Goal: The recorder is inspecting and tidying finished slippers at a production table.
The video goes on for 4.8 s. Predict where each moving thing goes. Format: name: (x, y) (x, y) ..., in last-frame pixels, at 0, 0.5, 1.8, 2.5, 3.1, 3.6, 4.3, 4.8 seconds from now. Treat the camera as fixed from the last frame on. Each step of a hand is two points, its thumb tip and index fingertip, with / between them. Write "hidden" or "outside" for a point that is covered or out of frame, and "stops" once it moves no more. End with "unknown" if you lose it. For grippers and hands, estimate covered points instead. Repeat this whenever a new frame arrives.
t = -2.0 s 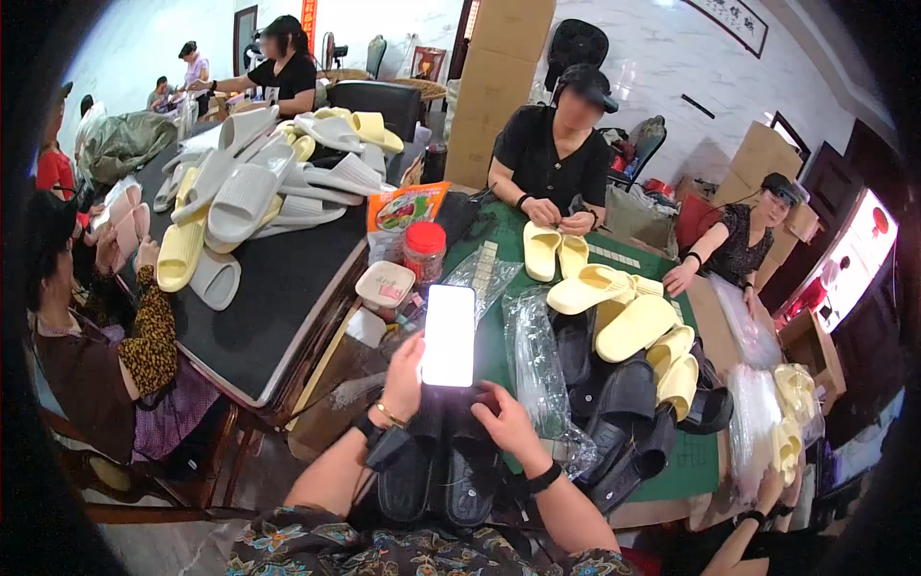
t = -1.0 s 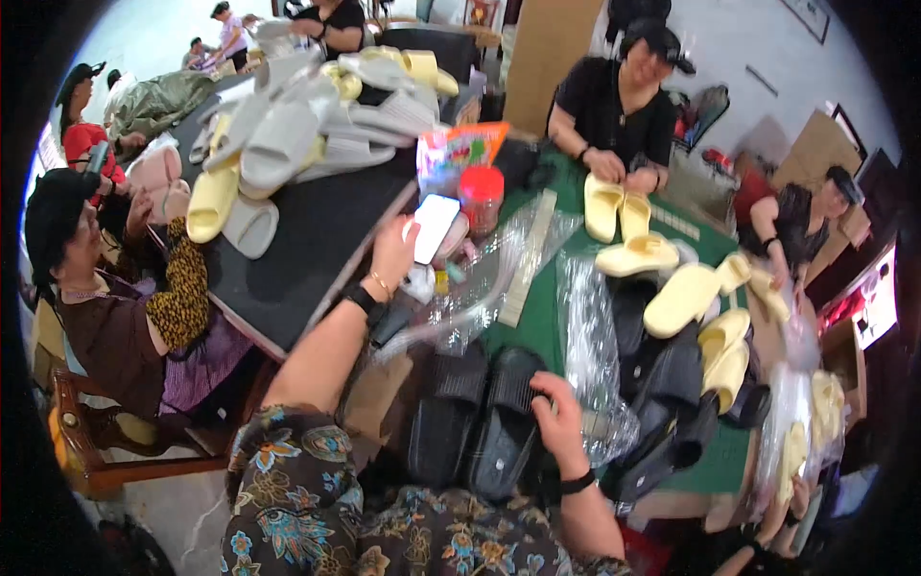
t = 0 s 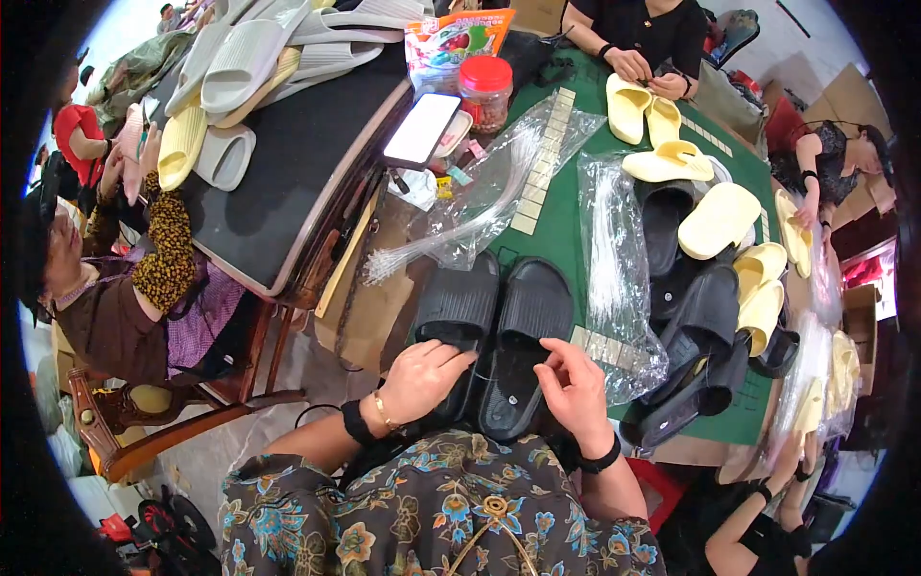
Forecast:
black slipper: (452, 331) (457, 332) (461, 361) stops
thin clear plastic tie: hidden hidden hidden (459, 265) (538, 284) (543, 280) stops
left hand: (461, 376)/(468, 363) (478, 380)/(482, 366) (431, 244)/(429, 238) (454, 265)/(446, 267) (534, 285)/(529, 280) (537, 276)/(539, 272) (527, 271)/(530, 267) (527, 275)/(526, 272)
right hand: (539, 370)/(546, 346) (545, 369)/(551, 328) (576, 366)/(575, 351) (524, 404)/(529, 385) (510, 381)/(532, 346) (513, 380)/(528, 352) (545, 282)/(541, 278) (551, 285)/(548, 282)

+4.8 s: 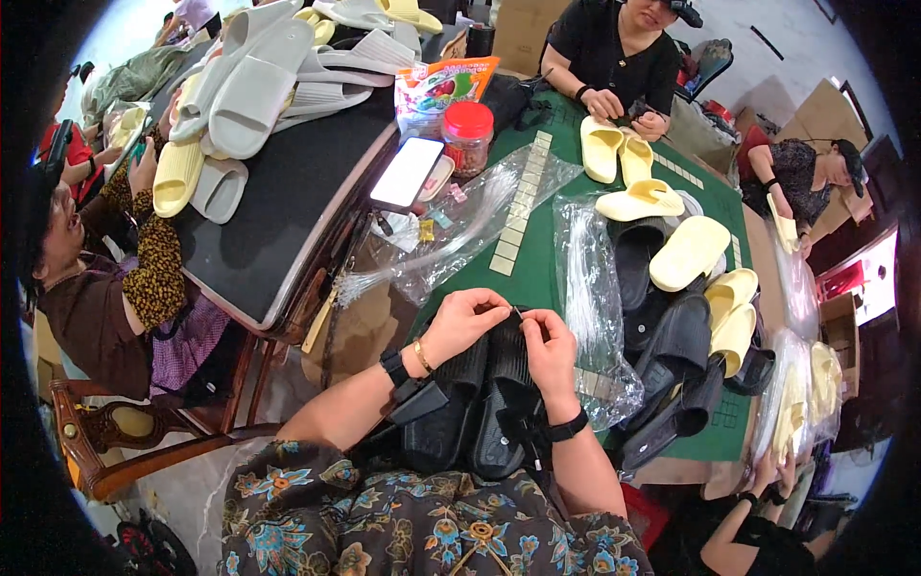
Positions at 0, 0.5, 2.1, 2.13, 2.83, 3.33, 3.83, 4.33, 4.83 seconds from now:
black slipper: (446, 392) (446, 392) (446, 392) (446, 392) (446, 392) (446, 392) (446, 392) (446, 392) (470, 368)
black slipper: (508, 396) (505, 398) (492, 407) (491, 408) (484, 407) (499, 406) (520, 392) (530, 344) (586, 330)
left hand: (505, 311)/(504, 309) (502, 313)/(500, 306) (504, 318)/(503, 314) (504, 318)/(503, 314) (500, 321)/(500, 318) (508, 320)/(505, 316) (517, 319)/(513, 314) (437, 239)/(439, 228) (206, 117)/(217, 125)
right hand: (528, 320)/(526, 318) (525, 321)/(523, 318) (517, 321)/(517, 321) (517, 322)/(517, 321) (514, 323)/(513, 322) (517, 323)/(516, 321) (523, 323)/(525, 322) (533, 355)/(549, 321) (613, 345)/(609, 307)

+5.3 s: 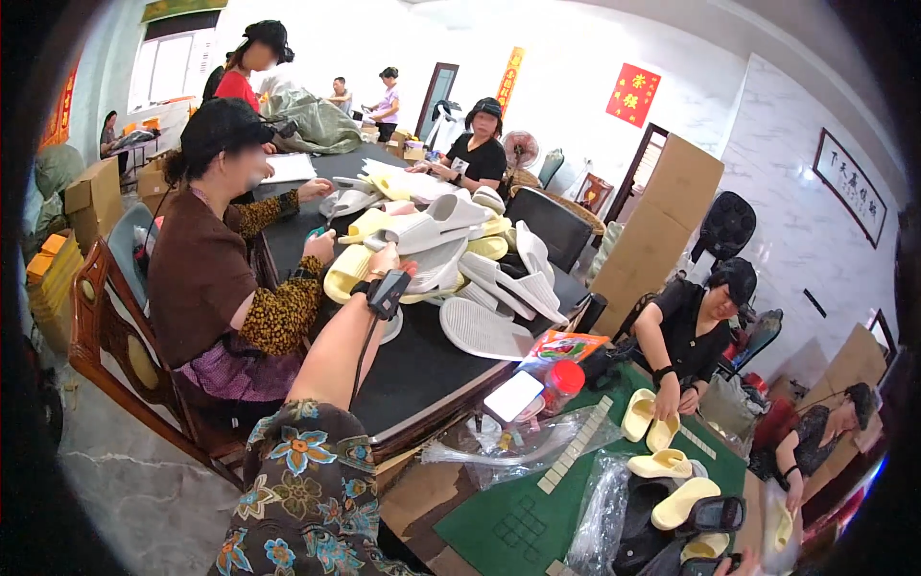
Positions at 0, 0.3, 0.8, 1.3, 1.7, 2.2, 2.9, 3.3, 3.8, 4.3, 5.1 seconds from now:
black slipper: (701, 567) (699, 559) (695, 539) stops
light gray slipper: (432, 225) (430, 207) (539, 468) (551, 543) (567, 525) (495, 510) (487, 543) stops
light gray slipper: hidden (464, 196) (521, 495) (639, 511) (652, 515) (630, 553) (539, 562) (536, 559) (530, 561) (540, 550) (538, 555)
left hand: (392, 237)/(400, 249) (386, 233)/(402, 245) (508, 390)/(496, 392) (548, 505)/(548, 505) (512, 530)/(520, 526) (482, 446)/(483, 446) (499, 535)/(501, 505) (493, 535)/(497, 504) (454, 462)/(448, 463) (458, 458)/(460, 456) (457, 459)/(453, 451)
right hand: (732, 557)/(752, 547) (712, 557)/(727, 548) (660, 514)/(659, 494) (648, 518)/(635, 505) (660, 526)/(647, 510) (662, 556)/(657, 543) (546, 563)/(570, 548) (537, 572)/(564, 554) (541, 572)/(562, 556) (543, 568)/(568, 549) (552, 567)/(572, 551)

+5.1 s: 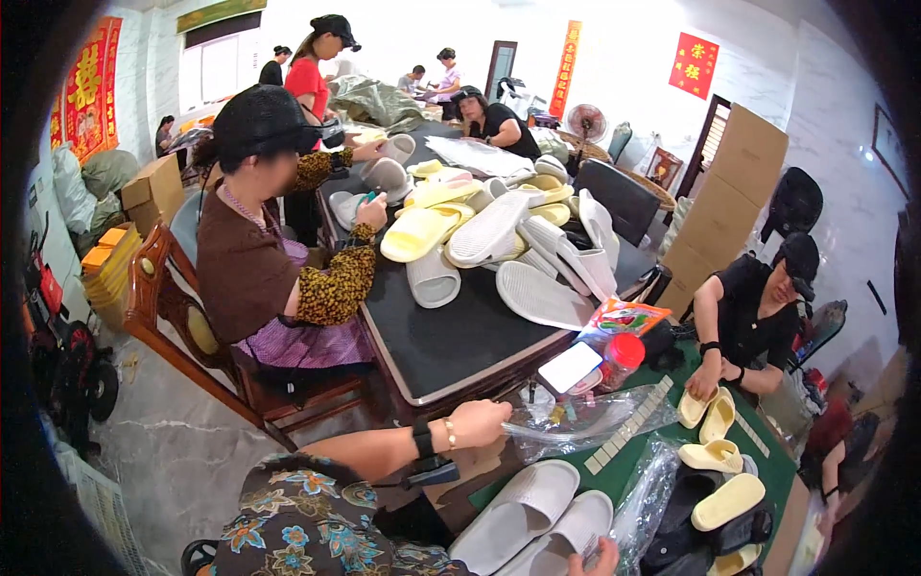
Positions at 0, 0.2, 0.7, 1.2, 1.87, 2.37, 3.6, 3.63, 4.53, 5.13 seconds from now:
thin clear plastic tie: hidden hidden hidden hidden (530, 472) (523, 549) (519, 568) (514, 571) hidden hidden
left hand: (501, 430)/(498, 422) (514, 461)/(515, 448) (543, 504)/(540, 498) (536, 453)/(539, 451) (510, 479)/(527, 472) (500, 547)/(522, 540) (481, 565)/(485, 557) (475, 566)/(478, 558) (535, 393)/(546, 385) (529, 383)/(544, 369)
right hand: (580, 555)/(603, 540) (582, 544)/(600, 529) (537, 508)/(539, 495) (546, 533)/(540, 529) outside (582, 573)/(573, 574) outside/(546, 574) outside outside outside

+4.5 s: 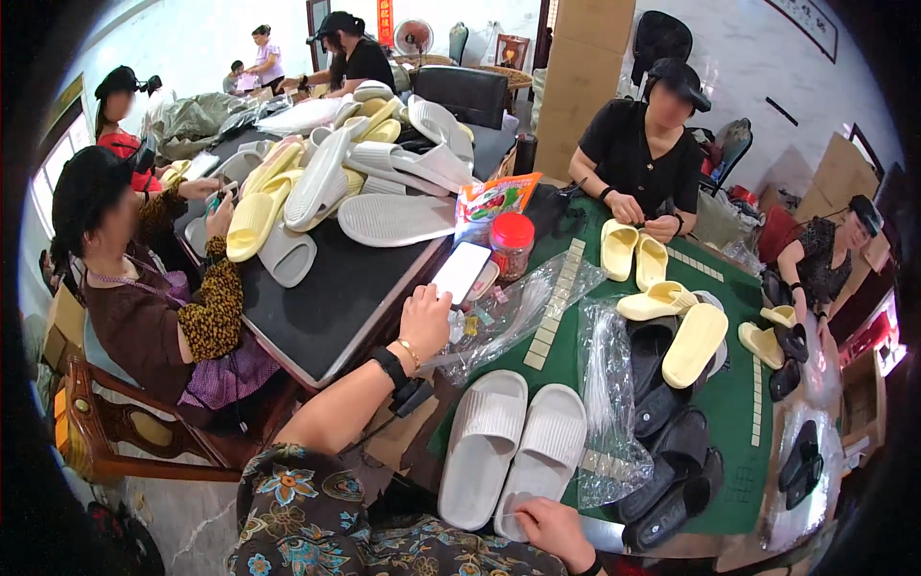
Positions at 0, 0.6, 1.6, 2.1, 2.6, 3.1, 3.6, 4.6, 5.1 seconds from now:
thin clear plastic tie: hidden hidden hidden hidden hidden hidden (513, 505) (486, 528) hidden
left hand: (439, 316)/(446, 302) (428, 309)/(436, 288) (435, 285)/(441, 273) (419, 309)/(428, 290) (478, 277)/(458, 258) (479, 278)/(456, 244) (485, 435)/(491, 410) (449, 523)/(457, 517) (468, 466)/(490, 450)
right hand: (517, 516)/(519, 512) (514, 512)/(517, 508) (513, 511)/(516, 507) (513, 510)/(516, 507) (512, 508)/(515, 504) (513, 510)/(515, 505) (523, 509)/(526, 504) (504, 546)/(509, 542) (534, 479)/(540, 456)

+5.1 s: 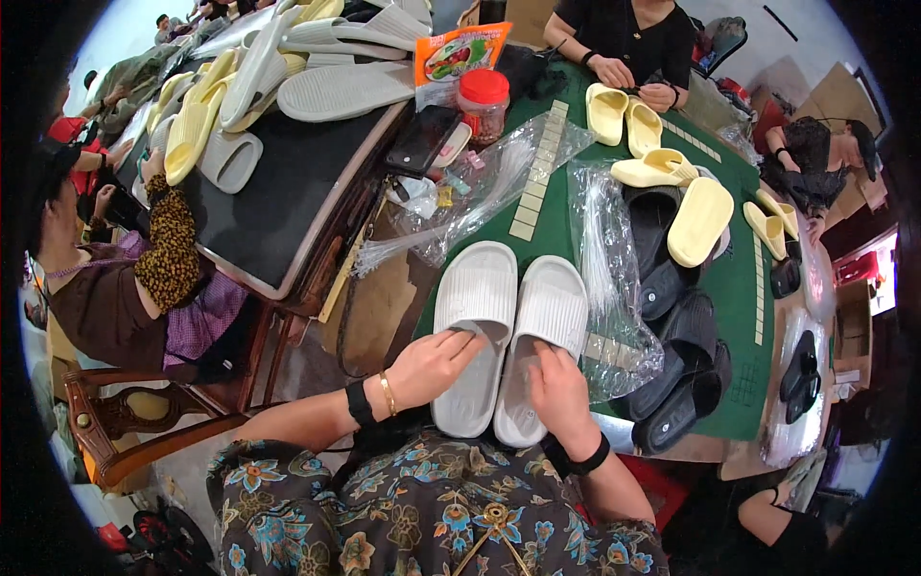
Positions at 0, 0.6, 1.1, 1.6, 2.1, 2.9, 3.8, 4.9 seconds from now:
thin clear plastic tie: hidden hidden (511, 377) (527, 354) (550, 330) (559, 319) (543, 308) (553, 311)
left hand: (458, 361)/(482, 340) (479, 376)/(481, 364) (494, 381)/(487, 366) (496, 362)/(486, 358) (501, 365)/(489, 361) (518, 361)/(516, 357) (521, 345)/(514, 349) (520, 349)/(516, 347)
right hand: (534, 370)/(539, 343) (531, 373)/(541, 336) (533, 380)/(544, 340) (559, 363)/(557, 348) (603, 312)/(601, 305) (591, 304)/(592, 291) (552, 285)/(562, 291) (573, 298)/(571, 294)

